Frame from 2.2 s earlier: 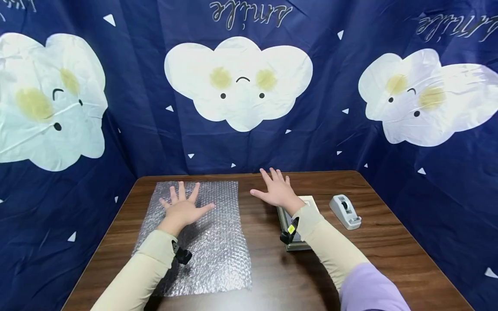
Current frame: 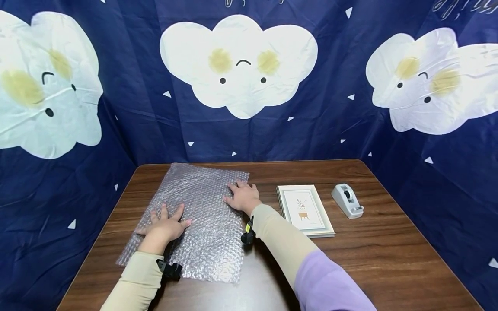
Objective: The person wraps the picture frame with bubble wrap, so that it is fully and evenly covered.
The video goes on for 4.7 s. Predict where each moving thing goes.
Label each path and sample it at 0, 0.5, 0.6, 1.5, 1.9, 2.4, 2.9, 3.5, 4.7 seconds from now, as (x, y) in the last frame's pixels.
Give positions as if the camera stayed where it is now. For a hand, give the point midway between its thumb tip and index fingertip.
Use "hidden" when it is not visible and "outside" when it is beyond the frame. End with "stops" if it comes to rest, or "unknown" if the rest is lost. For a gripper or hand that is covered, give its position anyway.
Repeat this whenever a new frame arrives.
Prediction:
clear bubble wrap sheet: (199, 217) (201, 216) (202, 216) (207, 210) (210, 208) (212, 205) stops
left hand: (178, 213) (180, 210) (180, 210) (184, 203) (187, 201) (191, 197) (193, 192) (191, 191) (265, 205)
right hand: (219, 191) (222, 192) (222, 191) (229, 191) unknown

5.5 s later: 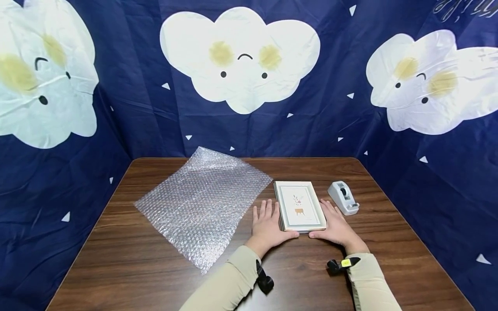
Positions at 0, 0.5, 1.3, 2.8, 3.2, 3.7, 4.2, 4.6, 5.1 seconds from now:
clear bubble wrap sheet: (208, 198) (208, 198) (208, 198) (208, 198) (208, 198) (208, 198) (208, 198) (209, 199) (226, 200)
white picture frame: (299, 206) (297, 202) (270, 191) (230, 185) (223, 184) (215, 187) (211, 188) (212, 191) (230, 192)
left hand: (281, 218) (278, 213) (250, 203) (208, 198) unknown
right hand: (307, 218) (303, 212) (274, 202) (236, 195) (227, 194) (219, 197) (214, 199) (217, 200) (235, 202)

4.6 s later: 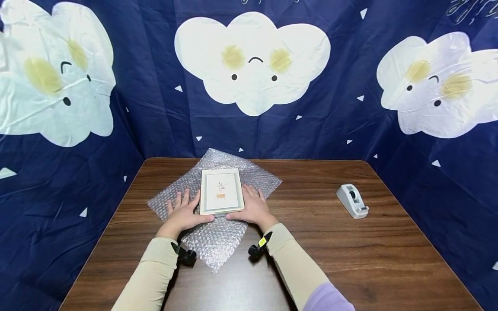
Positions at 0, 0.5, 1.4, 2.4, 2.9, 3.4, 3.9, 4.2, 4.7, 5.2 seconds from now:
clear bubble wrap sheet: (219, 200) (235, 201) (243, 203) (242, 204) (243, 203) (243, 202) (243, 198) stops
white picture frame: (222, 192) (239, 193) (249, 195) stops
left hand: (198, 203) (215, 205) (225, 207) (198, 197) stops
right hand: (226, 201) (243, 203) (254, 205) (253, 232) (258, 228) (256, 235) (247, 218) (245, 200) (243, 188) (241, 189)

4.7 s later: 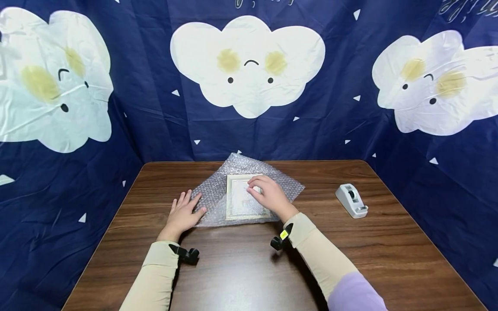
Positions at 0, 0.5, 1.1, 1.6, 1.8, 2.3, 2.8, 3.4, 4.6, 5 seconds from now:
left hand: (195, 201) (194, 199) (195, 198) (228, 204) (239, 212) (241, 218) (241, 227) stops
right hand: (241, 190) (240, 192) (239, 198) (239, 198) (239, 198) (240, 195) (257, 174) (265, 167) (248, 153) (244, 162)

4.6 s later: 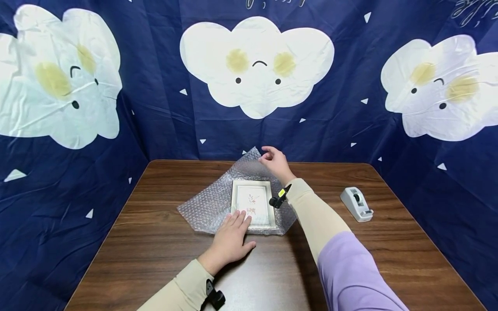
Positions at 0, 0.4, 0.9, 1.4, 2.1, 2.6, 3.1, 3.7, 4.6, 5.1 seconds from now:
right hand: (253, 154) (250, 163) (250, 174) (248, 189) (250, 204) (250, 209) (249, 212) (250, 212) (306, 189) (305, 191)

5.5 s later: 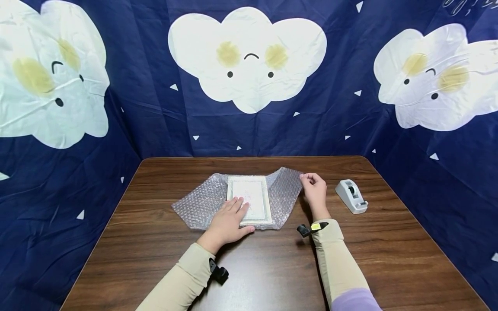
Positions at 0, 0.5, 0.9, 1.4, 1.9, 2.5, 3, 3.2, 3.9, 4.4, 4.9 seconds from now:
right hand: (296, 178) (285, 169) (272, 166) (255, 169) (242, 175) (236, 185) (235, 186) (235, 186) (238, 193) stops

